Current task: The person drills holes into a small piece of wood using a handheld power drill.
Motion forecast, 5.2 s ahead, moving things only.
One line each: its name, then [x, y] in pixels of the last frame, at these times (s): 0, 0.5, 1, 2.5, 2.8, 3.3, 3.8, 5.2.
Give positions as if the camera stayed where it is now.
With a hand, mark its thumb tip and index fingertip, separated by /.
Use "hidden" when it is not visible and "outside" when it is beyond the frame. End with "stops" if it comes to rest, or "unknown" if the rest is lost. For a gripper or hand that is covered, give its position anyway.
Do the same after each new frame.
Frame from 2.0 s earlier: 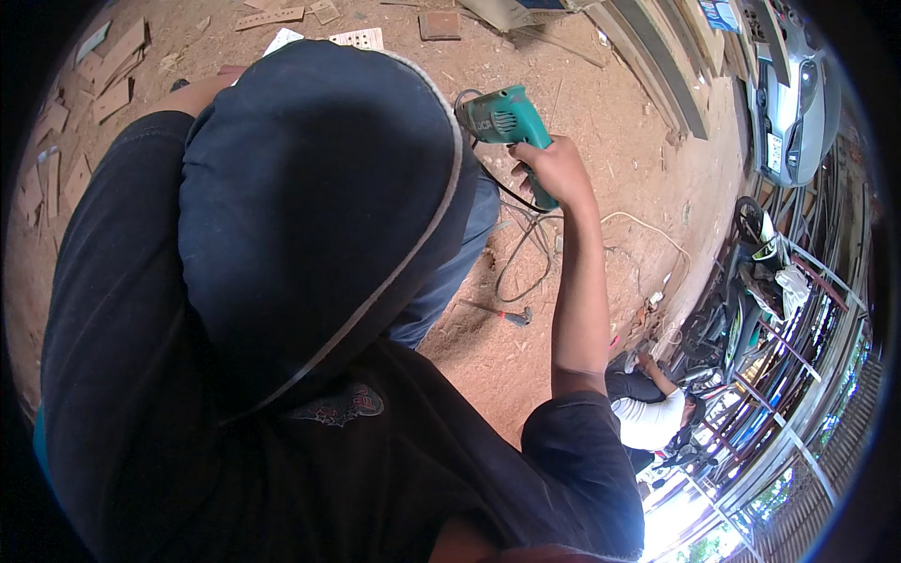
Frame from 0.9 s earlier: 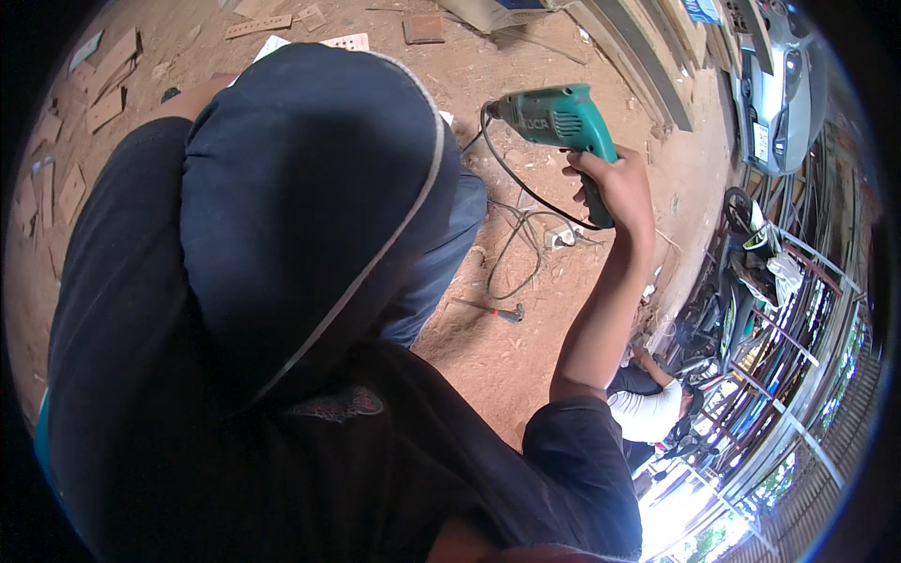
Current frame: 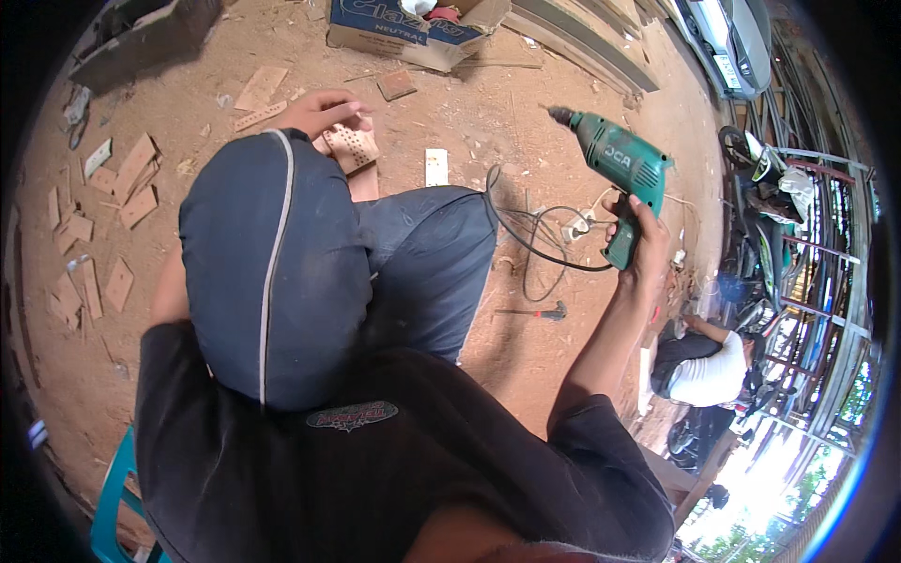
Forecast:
green corded power drill: [626, 160] [561, 37] outside outside outside [483, 178] [480, 83] [394, 97]
left hand: [358, 106]/[371, 111] [527, 145]/[462, 62] outside outside outside [534, 149]/[515, 169] [513, 119]/[504, 131] [186, 77]/[199, 56]
right hand: [633, 197]/[623, 198] [540, 76]/[527, 75] [381, 41]/[384, 32] [543, 198]/[544, 192] [703, 344]/[707, 336] [504, 388]/[509, 368] [521, 111]/[461, 116] [426, 126]/[395, 119]

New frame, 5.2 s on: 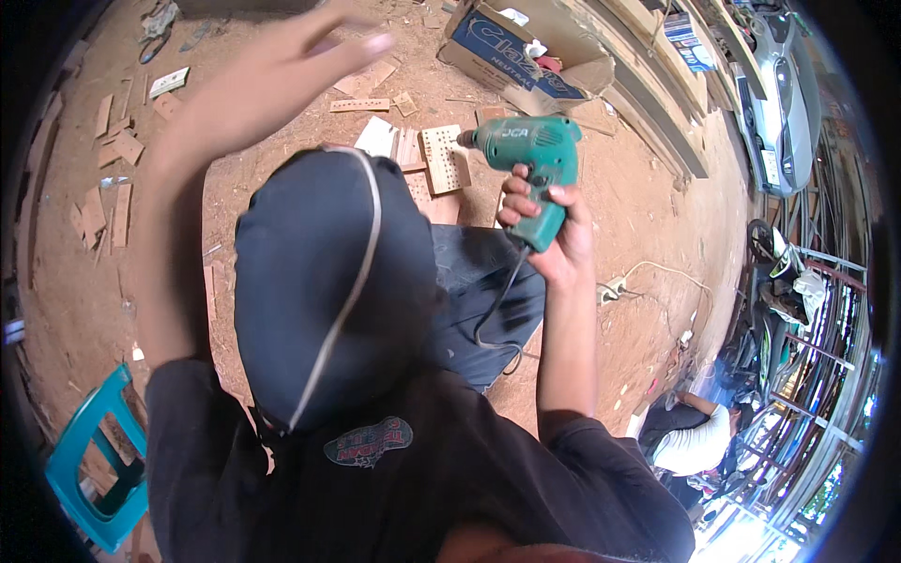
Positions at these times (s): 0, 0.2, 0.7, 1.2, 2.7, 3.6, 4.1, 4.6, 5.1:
green corded power drill: [535, 152] [518, 151] [508, 176] [505, 213] [527, 212] stops
perforated wooden block with stick handle: [445, 159] [445, 159] [444, 162] [442, 161] [397, 132] [403, 131] [402, 138] [426, 182] [418, 181]
left hand: [386, 50]/[377, 29] [346, 139]/[340, 134] [396, 177]/[385, 159] [398, 176]/[378, 182] [354, 151]/[349, 178] [365, 154]/[359, 167] [368, 165]/[360, 173] [384, 196]/[365, 192] [380, 187]/[361, 183]
right hand: [559, 190]/[527, 171] [537, 203]/[506, 179] [526, 228]/[500, 212] [501, 258]/[492, 240] [525, 255]/[512, 237] [523, 251]/[512, 235] [526, 254]/[511, 236] [523, 253]/[509, 236] [528, 255]/[517, 238]

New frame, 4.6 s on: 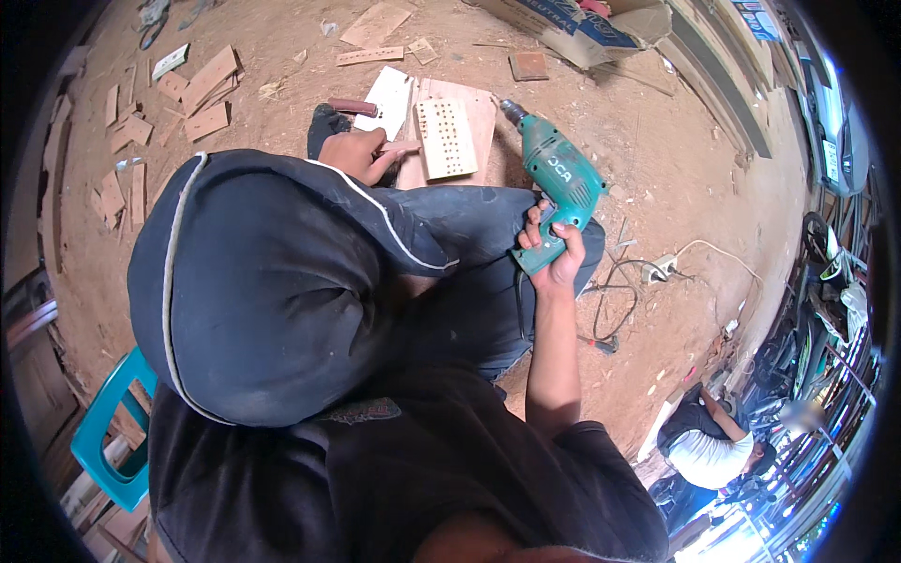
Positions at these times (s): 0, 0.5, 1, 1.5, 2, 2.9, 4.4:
green corded power drill: [562, 173] [562, 179] [567, 133] [550, 107] [547, 107] [540, 109] [537, 118]
right hand: [558, 227]/[544, 204] [562, 230]/[551, 208] [572, 167]/[578, 165] [549, 138]/[575, 117] [547, 140]/[569, 109] [542, 140]/[563, 104] [535, 140]/[556, 159]

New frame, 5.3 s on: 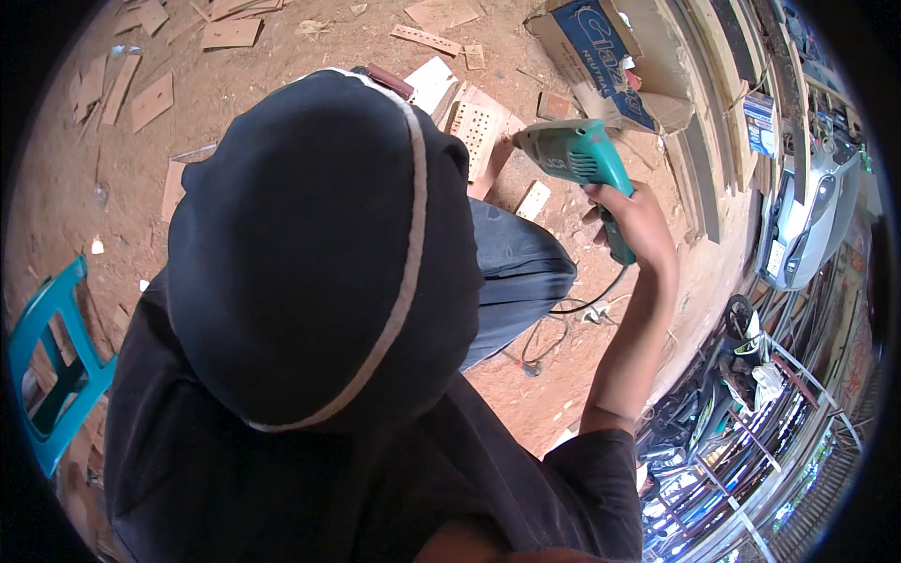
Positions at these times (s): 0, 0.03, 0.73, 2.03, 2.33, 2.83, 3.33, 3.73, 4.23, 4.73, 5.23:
green corded power drill: [579, 156] [584, 161] [575, 213] [570, 208] [575, 194] [585, 151] [584, 150] [569, 148] [569, 147] [600, 154] [577, 151]
perforated wooden block with stick handle: [472, 135] [471, 133] [460, 139] [450, 132] stops
left hand: [428, 131]/[405, 125] [427, 132]/[405, 126] [423, 138]/[398, 132] [410, 132]/[389, 126] [412, 133]/[391, 126] [412, 130]/[389, 124] [404, 131]/[391, 123] [408, 133]/[389, 126] [425, 133]/[401, 128] stops
right hand: [592, 189]/[592, 199] [596, 191]/[595, 202] [583, 242]/[560, 242] [571, 243]/[554, 240] [578, 226]/[563, 228] [591, 190]/[589, 194] [591, 189]/[597, 199] [576, 185]/[581, 195] [579, 187]/[583, 192] [609, 194]/[611, 198] [589, 193]/[592, 199]

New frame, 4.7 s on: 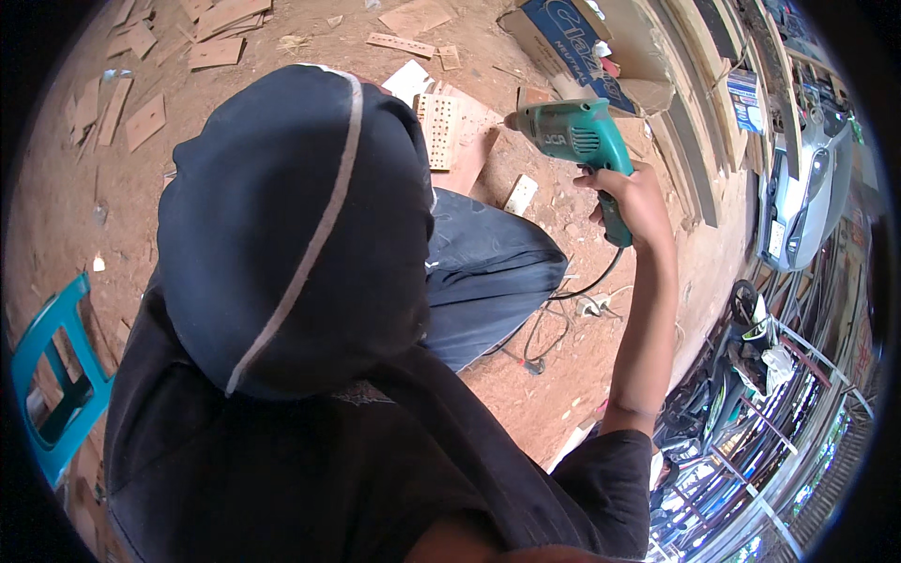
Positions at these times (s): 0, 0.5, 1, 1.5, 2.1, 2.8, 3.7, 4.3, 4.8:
green corded power drill: [577, 138] [554, 138] [549, 145] [535, 143] [546, 142] [546, 114] [535, 119] [553, 123] [550, 122]
perforated wooden block with stick handle: [436, 131] [435, 132] [434, 132] [435, 131] [428, 125] [421, 118] [422, 116] [426, 121] [429, 120]
left hand: [401, 136]/[380, 131] [406, 136]/[383, 134] [399, 137]/[377, 136] [401, 133]/[380, 132] [387, 130]/[367, 129] [381, 125]/[358, 120] [378, 123]/[357, 119] [382, 128]/[360, 124] [387, 130]/[368, 125]
right hand: [589, 177]/[593, 182] [570, 178]/[574, 184] [559, 182]/[567, 191] [540, 179]/[550, 195] [557, 179]/[560, 185] [543, 146]/[542, 151] [534, 154]/[533, 155] [553, 148]/[555, 159] [548, 146]/[552, 152]

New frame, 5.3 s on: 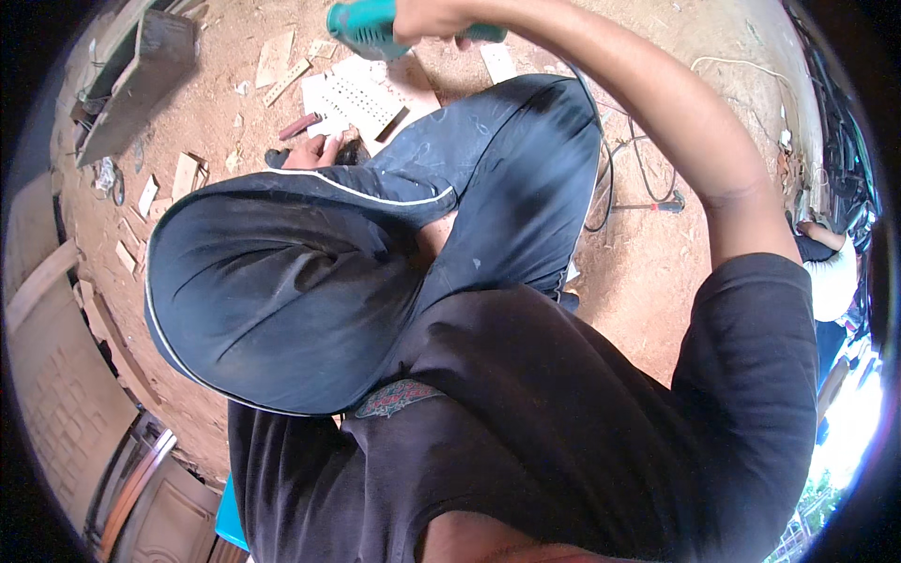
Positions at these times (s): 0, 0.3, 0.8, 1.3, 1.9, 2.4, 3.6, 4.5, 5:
green corded power drill: [372, 25] [380, 34] [378, 32] [378, 21] outside [559, 21] [558, 16] [550, 16] [546, 14]
perforated wooden block with stick handle: [362, 99] [359, 104] [355, 101] [351, 100] [366, 109] [348, 2] [355, 82] [363, 88] [363, 88]
left hand: [340, 136]/[328, 150] [339, 137]/[327, 153] [335, 139]/[330, 145] [334, 141]/[328, 148] [336, 139]/[322, 153] [319, 35]/[309, 59] [330, 117]/[324, 132] [343, 124]/[336, 138] [346, 124]/[338, 138]
right hand: [415, 38]/[434, 36] [419, 39]/[433, 42] [414, 46]/[426, 42] [403, 38]/[426, 28] [544, 4]/[532, 17] [577, 42]/[557, 46] [574, 41]/[553, 40] [567, 41]/[550, 41] [565, 41]/[547, 41]

